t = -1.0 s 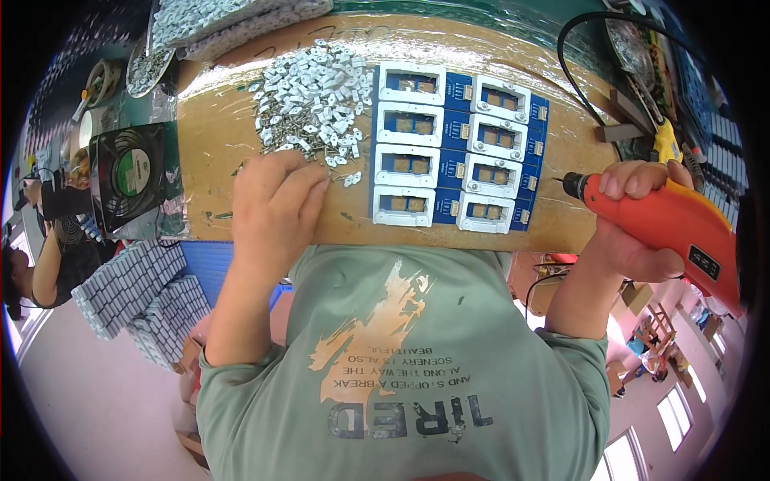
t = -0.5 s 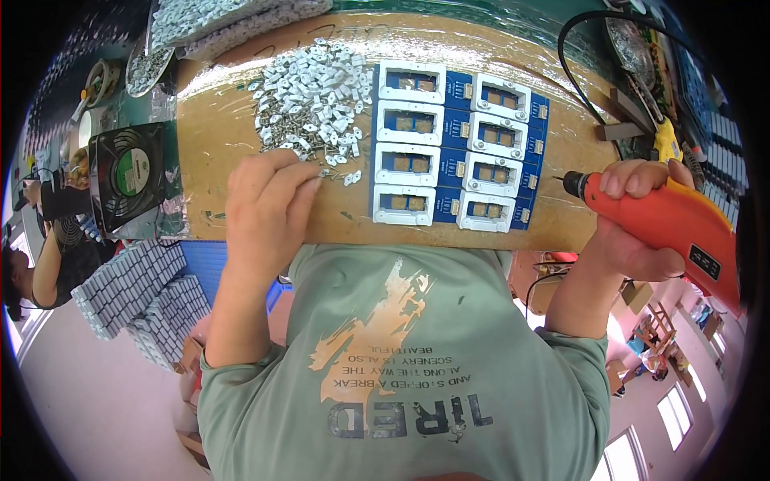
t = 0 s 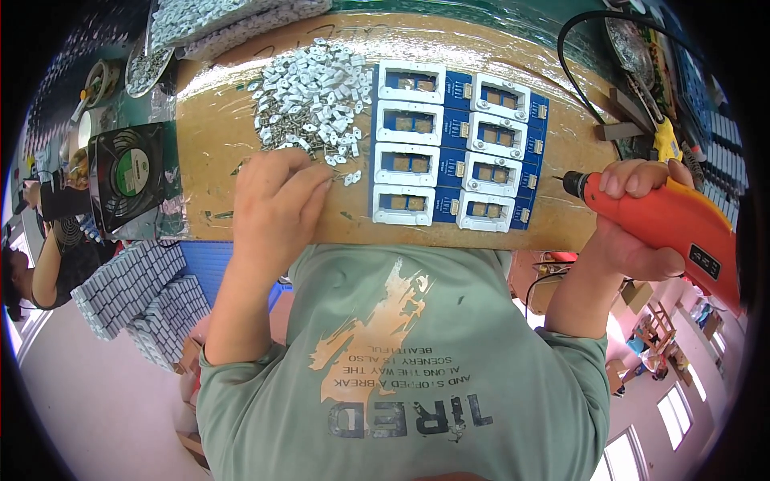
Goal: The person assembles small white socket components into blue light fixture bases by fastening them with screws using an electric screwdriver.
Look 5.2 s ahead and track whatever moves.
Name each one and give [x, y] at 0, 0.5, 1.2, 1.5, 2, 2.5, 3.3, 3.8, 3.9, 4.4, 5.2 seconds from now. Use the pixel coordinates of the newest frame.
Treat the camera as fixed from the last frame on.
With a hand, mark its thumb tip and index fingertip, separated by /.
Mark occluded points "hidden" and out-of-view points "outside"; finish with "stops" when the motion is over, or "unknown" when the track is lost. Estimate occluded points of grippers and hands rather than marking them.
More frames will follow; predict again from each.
red electric screwdriver: [659, 222] [657, 222] [661, 230] [660, 260] [660, 306] [659, 297] [643, 280] [661, 241] [661, 237] [661, 239] [661, 245]
left hand: [321, 183]/[325, 172] [311, 184]/[314, 173] [313, 180]/[312, 169] [326, 179]/[327, 166] [492, 194]/[504, 189] [493, 198]/[506, 189] [500, 207]/[508, 191] [329, 189]/[325, 179] [331, 187]/[327, 177] [322, 172]/[319, 163] [321, 176]/[325, 161]
right hand: [680, 296]/[673, 155] [681, 297]/[672, 156] [670, 312]/[675, 159] [660, 346]/[686, 197] [632, 408]/[693, 260] [622, 404]/[664, 230] [635, 381]/[658, 192] [675, 318]/[682, 184] [677, 313]/[679, 180] [676, 314]/[678, 179] [663, 325]/[673, 175]

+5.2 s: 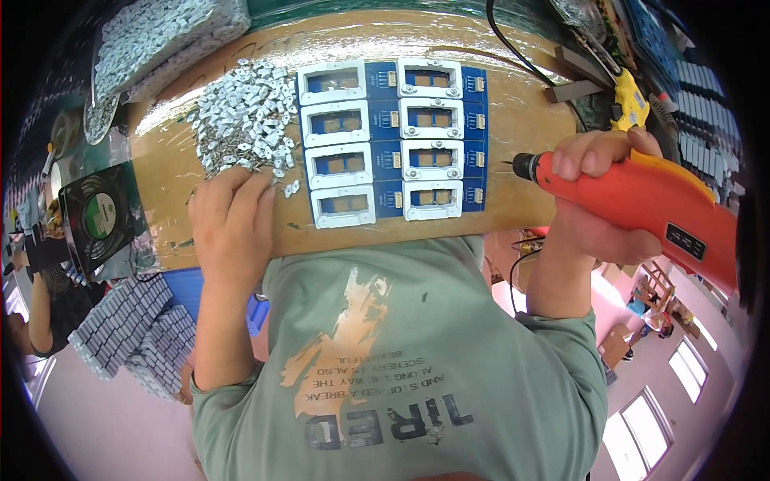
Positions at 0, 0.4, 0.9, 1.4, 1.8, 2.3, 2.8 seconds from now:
red electric screwdriver: [635, 204] [634, 255] [622, 289] [598, 316] [572, 328] [617, 262] [637, 195]
left hand: [267, 190]/[267, 176] [365, 195]/[372, 185] [429, 193]/[440, 182] [434, 192]/[439, 183] [444, 201]/[443, 184] [408, 195]/[409, 181] [283, 196]/[287, 186]
right hand: [652, 293]/[637, 123] [644, 359]/[664, 174] [597, 402]/[634, 216] [545, 422]/[566, 241] [530, 415]/[535, 247] [630, 377]/[649, 188] [665, 273]/[646, 126]

